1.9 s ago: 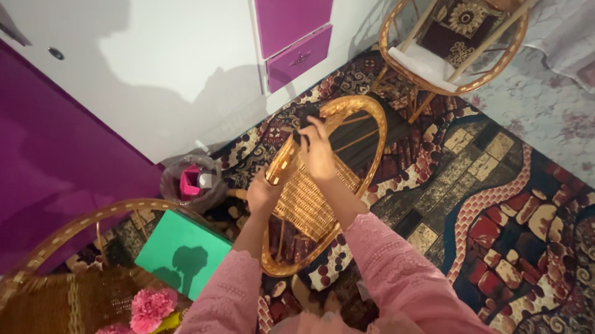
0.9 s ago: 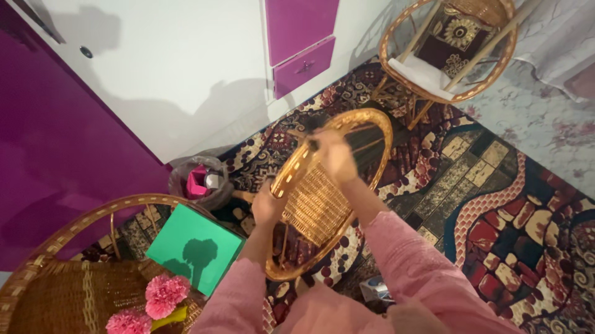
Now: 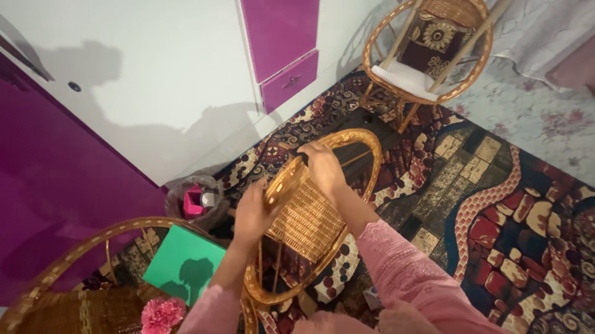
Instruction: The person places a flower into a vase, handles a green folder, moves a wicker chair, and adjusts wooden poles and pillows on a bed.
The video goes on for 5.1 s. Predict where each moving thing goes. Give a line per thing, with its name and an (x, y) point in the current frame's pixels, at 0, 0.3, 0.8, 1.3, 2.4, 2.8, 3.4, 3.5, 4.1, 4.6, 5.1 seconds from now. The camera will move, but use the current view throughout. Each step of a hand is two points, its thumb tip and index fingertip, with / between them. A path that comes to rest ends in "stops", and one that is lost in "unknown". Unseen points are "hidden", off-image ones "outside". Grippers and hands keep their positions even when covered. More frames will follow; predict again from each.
round wicker chair: (310, 215) (312, 220) (313, 220) (312, 199) (321, 188) (325, 184) (315, 192) (314, 186) (317, 171) (294, 170) (289, 175)
small black cloth: (303, 156) (304, 163) (308, 167) (356, 152) (355, 151) (299, 172) (251, 256) (250, 268) (268, 291) (280, 278) (311, 243)
left hand: (280, 203)/(266, 178) (294, 190)/(286, 168) (295, 195)/(289, 172) (277, 204)/(268, 179) (287, 194)/(278, 169) (290, 160)/(290, 150) (289, 158)/(286, 145) (287, 161)/(280, 143) (274, 171)/(264, 143) (239, 202)/(215, 185) (232, 208)/(213, 196)
right hand: (314, 158)/(301, 150) (312, 166)/(304, 155) (313, 176)/(311, 163) (359, 153)/(362, 146) (355, 151)/(358, 145) (299, 178)/(301, 171) (249, 274)/(247, 270) (250, 282)/(248, 278) (272, 295)/(263, 284) (281, 285)/(272, 274) (315, 245)/(315, 238)

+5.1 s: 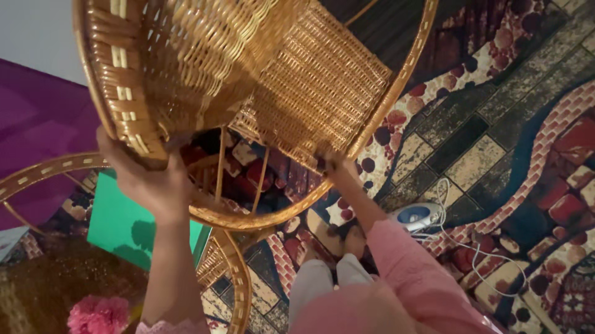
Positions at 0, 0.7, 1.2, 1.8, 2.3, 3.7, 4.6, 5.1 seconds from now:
round wicker chair: (270, 70) (270, 63) (277, 58) (276, 70) (268, 84) (275, 72) (283, 63) (278, 52)
small black cloth: (324, 160) (279, 98) (321, 64) (338, 133) (322, 152) (363, 148) (314, 108) (316, 144)
left hand: (171, 138)/(109, 127) (157, 174)/(93, 159) (170, 163)/(104, 156) (155, 169)/(95, 160) (127, 147)/(88, 151) (139, 151)/(131, 144) (149, 153)/(117, 135) (158, 123)/(116, 122)
right hand: (329, 163)/(330, 154) (275, 123)/(272, 106) (321, 68)/(325, 56) (345, 151)/(336, 134) (326, 176)/(318, 156) (362, 152)/(367, 148) (318, 123)/(314, 114) (320, 149)/(317, 140)

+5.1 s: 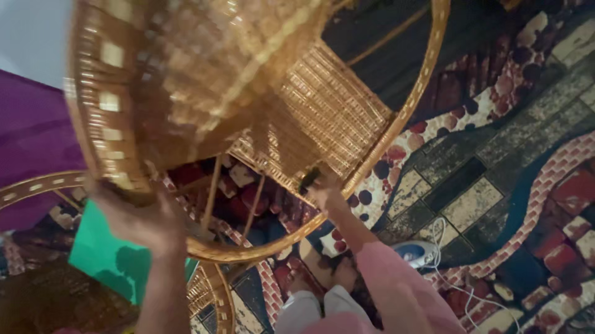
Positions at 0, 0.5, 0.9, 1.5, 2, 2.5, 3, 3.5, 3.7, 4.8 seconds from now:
round wicker chair: (274, 97) (277, 115) (262, 132) (257, 129) (260, 91) (250, 70) (253, 72) (275, 70) stops
small black cloth: (310, 180) (324, 170) (301, 209) (308, 247) (333, 168) (350, 126) (333, 102) (331, 81) (327, 73) (318, 27)
left hand: (139, 165)/(91, 167) (192, 199)/(155, 183) (171, 210)/(141, 195) (177, 180)/(143, 163) (162, 151)/(112, 142) (132, 106)/(90, 114) (152, 120)/(97, 108) (347, 146)/(303, 115) (356, 156)/(311, 126) (363, 159)/(312, 131)
right hand: (313, 185)/(310, 176) (326, 172)/(326, 170) (324, 234)/(310, 206) (331, 272)/(319, 254) (343, 166)/(336, 161) (351, 127)/(352, 121) (338, 107)/(332, 98) (340, 100)/(328, 88) (335, 83)/(327, 78) (323, 34)/(316, 24)

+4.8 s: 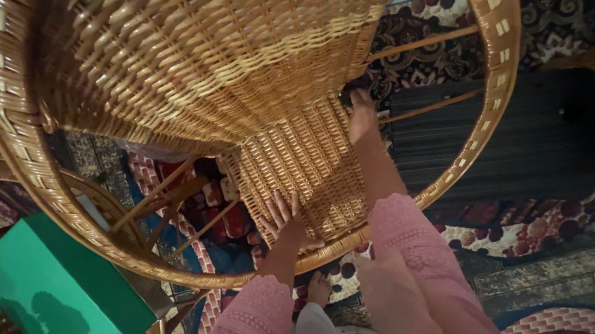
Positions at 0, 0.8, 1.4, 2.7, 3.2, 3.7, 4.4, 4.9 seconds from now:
round wicker chair: (274, 121) (274, 121) (274, 121) (220, 163) (288, 252) (374, 292) outside outside
small black cloth: (355, 90) (306, 203) (312, 207) (321, 269) hidden hidden hidden outside
left hand: (323, 249)/(292, 191) (322, 246)/(290, 188) (274, 206)/(263, 185) (74, 232)/(45, 232) (132, 278)/(105, 262) unknown
right hand: (356, 100)/(356, 86) (324, 211)/(312, 197) (316, 227)/(309, 217) (306, 253)/(315, 253) outside outside outside outside

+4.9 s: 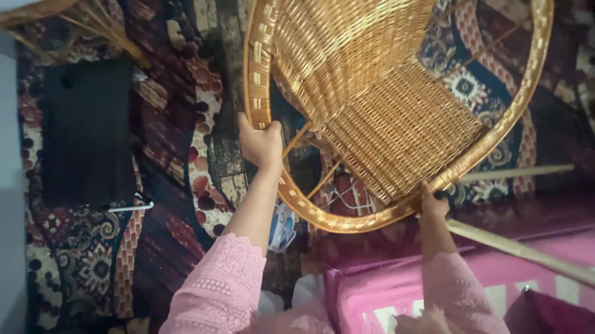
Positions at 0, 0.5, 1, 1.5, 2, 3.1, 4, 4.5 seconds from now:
round wicker chair: (377, 93) (388, 105) (421, 176) stops
small black cloth: (439, 197) (415, 217) (254, 292) outside outside outside outside outside
left hand: (275, 124)/(253, 119) (295, 164)/(265, 147) outside outside outside outside outside outside
right hand: (421, 180)/(434, 189) (427, 203)/(435, 206) (251, 306)/(258, 274) outside outside outside outside outside

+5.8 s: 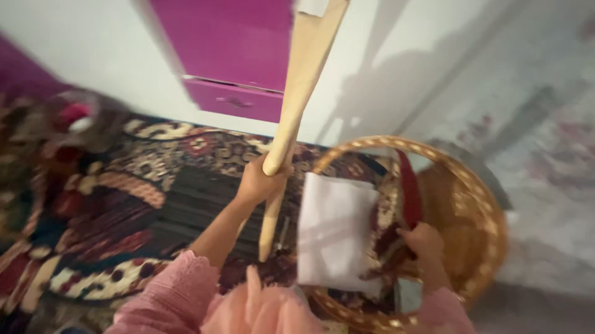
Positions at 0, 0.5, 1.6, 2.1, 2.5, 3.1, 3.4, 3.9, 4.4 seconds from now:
small black cloth: hidden (308, 193) outside outside outside outside outside outside outside
long wooden pole: (296, 111) (61, 193) outside outside outside outside hidden hidden hidden
long wooden pole: (307, 79) (15, 159) outside outside hidden outside hidden hidden hidden
maroon cushion with gold flower: (395, 213) (276, 174) outside outside outside outside outside outside hidden
left hand: (288, 173)/(282, 164) (89, 236)/(85, 231) outside outside outside outside outside outside outside
right hand: (396, 230)/(415, 232) (281, 191)/(301, 190) outside outside outside outside outside outside unknown

